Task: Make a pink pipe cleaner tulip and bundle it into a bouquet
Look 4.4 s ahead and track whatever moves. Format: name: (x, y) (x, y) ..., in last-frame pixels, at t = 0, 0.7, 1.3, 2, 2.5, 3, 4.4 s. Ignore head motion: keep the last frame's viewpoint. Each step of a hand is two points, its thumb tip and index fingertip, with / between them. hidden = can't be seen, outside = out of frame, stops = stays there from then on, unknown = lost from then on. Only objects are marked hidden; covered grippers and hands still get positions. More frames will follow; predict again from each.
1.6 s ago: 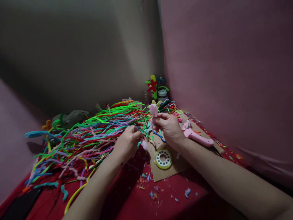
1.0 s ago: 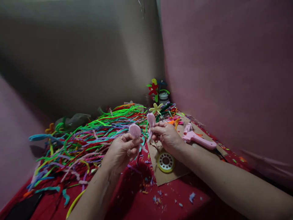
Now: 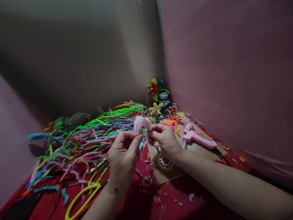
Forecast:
pink pipe cleaner tulip head: (147, 125) (144, 129) (145, 128) (143, 128) (144, 128) stops
left hand: (141, 137)/(136, 140) (148, 137)/(140, 136) (147, 139)/(144, 138) (145, 138)/(143, 138) (142, 141)/(143, 139) stops
right hand: (148, 132)/(150, 133) (145, 138)/(145, 137) (146, 137)/(144, 137) (144, 137)/(140, 139) (142, 139)/(139, 137) (143, 140)/(141, 137) (144, 141)/(142, 143)

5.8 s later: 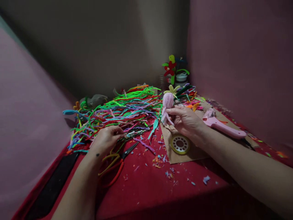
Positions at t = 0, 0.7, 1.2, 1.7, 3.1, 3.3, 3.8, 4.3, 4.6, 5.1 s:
thin green wire stem: hidden hidden hidden hidden hidden hidden hidden hidden (119, 140) (114, 132)
left hand: (124, 135)/(124, 137) (126, 133)/(124, 138) (118, 124)/(118, 127) (118, 124)/(114, 124) (141, 120)/(141, 121) (139, 118)/(138, 118) (126, 127)/(125, 128) (118, 144)/(118, 147) (118, 141)/(118, 143) (115, 129)/(114, 128)

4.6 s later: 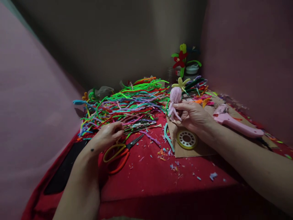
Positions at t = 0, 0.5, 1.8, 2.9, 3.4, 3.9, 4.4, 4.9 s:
thin green wire stem: (125, 130) (121, 122) (143, 129) (127, 178) (119, 183) (121, 181) (156, 125) (164, 123)
left hand: (124, 132)/(124, 134) (122, 119)/(120, 118) (149, 131)/(152, 131) (134, 174)/(138, 173) (124, 181)/(129, 182) (134, 175)/(136, 171) (159, 126)/(156, 127) (166, 128)/(163, 139)

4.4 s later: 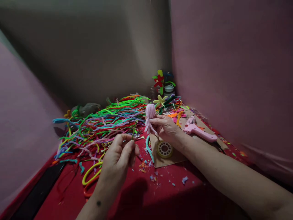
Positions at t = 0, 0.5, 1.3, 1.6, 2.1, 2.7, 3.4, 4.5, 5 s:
pink pipe cleaner tulip head: (150, 112) (150, 113) (148, 114) (147, 115) (146, 116) (147, 118) (147, 118) (148, 121) (144, 121)
thin green wire stem: (133, 140) (143, 137) (140, 137) (140, 137) (142, 137) (144, 137) hidden hidden hidden
left hand: (135, 141)/(134, 142) (143, 141)/(142, 152) (141, 142)/(142, 145) (141, 142)/(142, 143) (143, 141)/(144, 143) (146, 139)/(144, 147) (144, 127)/(145, 126) (146, 135)/(148, 129) (142, 133)/(143, 129)
right hand: (149, 121)/(149, 118) (149, 123)/(146, 120) (148, 124)/(146, 121) (147, 125)/(145, 121) (145, 127)/(144, 125) (144, 128)/(144, 127) (144, 126)/(143, 126) (145, 131)/(149, 132) (142, 129)/(142, 125)

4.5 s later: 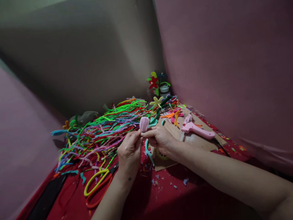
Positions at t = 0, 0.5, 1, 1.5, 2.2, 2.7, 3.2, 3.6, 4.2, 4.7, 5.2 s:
pink pipe cleaner tulip head: (144, 125) (140, 125) (140, 126) (138, 128) (140, 129) (140, 132) (137, 131) (117, 125) (114, 121) (104, 115) (113, 120)
thin green wire stem: hidden hidden hidden hidden hidden hidden hidden (124, 161) (128, 154) (123, 145) (127, 156)
yellow tape roll: (162, 153) (162, 153) (162, 153) (162, 153) (162, 153) (162, 153) (162, 153) (162, 153) (162, 153) (162, 153) (162, 143)
left hand: (144, 139)/(145, 133) (139, 138)/(140, 133) (141, 139)/(142, 136) (138, 140)/(138, 138) (138, 142)/(140, 140) (138, 142)/(141, 140) (136, 141)/(139, 140) (123, 133)/(124, 137) (121, 129)/(122, 131) (112, 122)/(114, 123) (119, 129)/(120, 130)
right hand: (142, 135)/(147, 136) (138, 135)/(138, 130) (139, 133)/(138, 131) (138, 135)/(134, 127) (136, 138)/(140, 108) (139, 130)/(137, 126) (140, 123)/(137, 116) (151, 109)/(153, 116) (166, 116)/(164, 117) (161, 144)/(152, 132) (161, 150)/(149, 129)

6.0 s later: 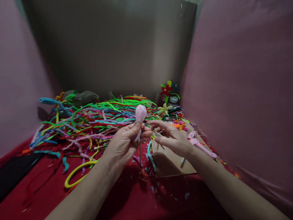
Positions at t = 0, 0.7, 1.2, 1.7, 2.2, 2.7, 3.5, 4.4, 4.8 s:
pink pipe cleaner tulip head: (141, 114) (139, 114) (152, 120) (153, 121) (151, 121) (158, 125) (159, 124) (158, 121) (161, 123)
yellow tape roll: (156, 136) (157, 134) hidden hidden hidden hidden (158, 142) stops
left hand: (141, 125)/(145, 127) (144, 123)/(145, 128) (153, 132)/(154, 138) (152, 132)/(153, 138) (147, 129)/(148, 137) (156, 134)/(152, 142) (155, 134)/(151, 135) (152, 134)/(151, 133) (154, 135)/(153, 137)
right hand: (157, 139)/(149, 126) (156, 129)/(156, 131) (154, 130)/(154, 136) (151, 132)/(152, 135) (150, 132)/(150, 131) (154, 136)/(153, 138) (155, 134)/(153, 132) (154, 132)/(151, 132) (155, 134)/(154, 138)

